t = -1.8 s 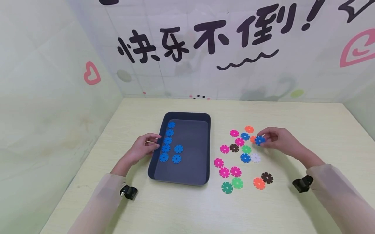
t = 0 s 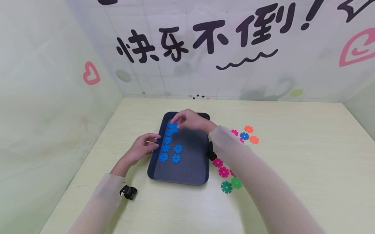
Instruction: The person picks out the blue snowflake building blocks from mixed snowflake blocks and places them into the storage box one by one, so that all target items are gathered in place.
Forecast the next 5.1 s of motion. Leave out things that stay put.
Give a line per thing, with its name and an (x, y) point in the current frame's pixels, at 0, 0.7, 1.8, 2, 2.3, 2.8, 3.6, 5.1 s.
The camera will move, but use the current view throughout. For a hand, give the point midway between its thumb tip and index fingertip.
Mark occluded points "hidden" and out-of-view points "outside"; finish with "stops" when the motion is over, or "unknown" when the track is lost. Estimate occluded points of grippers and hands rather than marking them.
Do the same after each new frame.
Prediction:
blue snowflake block: (173, 127) (179, 137) (180, 140) stops
right hand: (175, 125) (179, 134) (178, 130) (178, 126) (187, 122) (222, 118) (247, 133) (246, 136)

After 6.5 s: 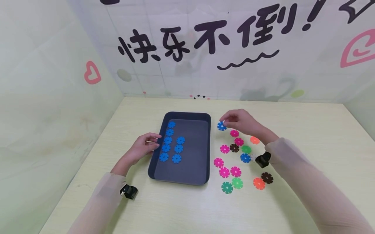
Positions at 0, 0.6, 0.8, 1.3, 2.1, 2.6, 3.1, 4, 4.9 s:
blue snowflake block: (222, 126) (187, 122) (180, 121) (177, 123) (183, 131) stops
right hand: (223, 123) (187, 119) (181, 117) (179, 119) (184, 128) (184, 127) (185, 123) (206, 112) (245, 149)

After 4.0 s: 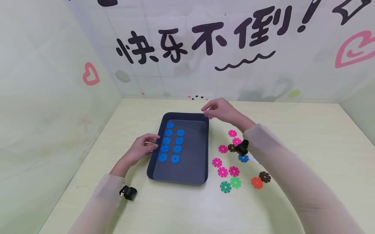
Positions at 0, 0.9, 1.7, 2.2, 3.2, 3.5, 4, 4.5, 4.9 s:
blue snowflake block: (244, 158) (244, 158) (243, 157) (243, 157) (243, 157) (244, 156) (241, 157) (229, 152) (210, 140)
right hand: (204, 112) (243, 149) (245, 158) (245, 159) (245, 160) (245, 159) (243, 157) (230, 151) (211, 139)

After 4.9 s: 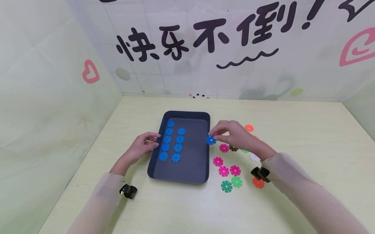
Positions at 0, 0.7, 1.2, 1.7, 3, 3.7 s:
blue snowflake block: (211, 140) (179, 113) (175, 111) (181, 117) (182, 123) (182, 124)
right hand: (212, 138) (182, 109) (178, 107) (184, 114) (187, 119) unknown

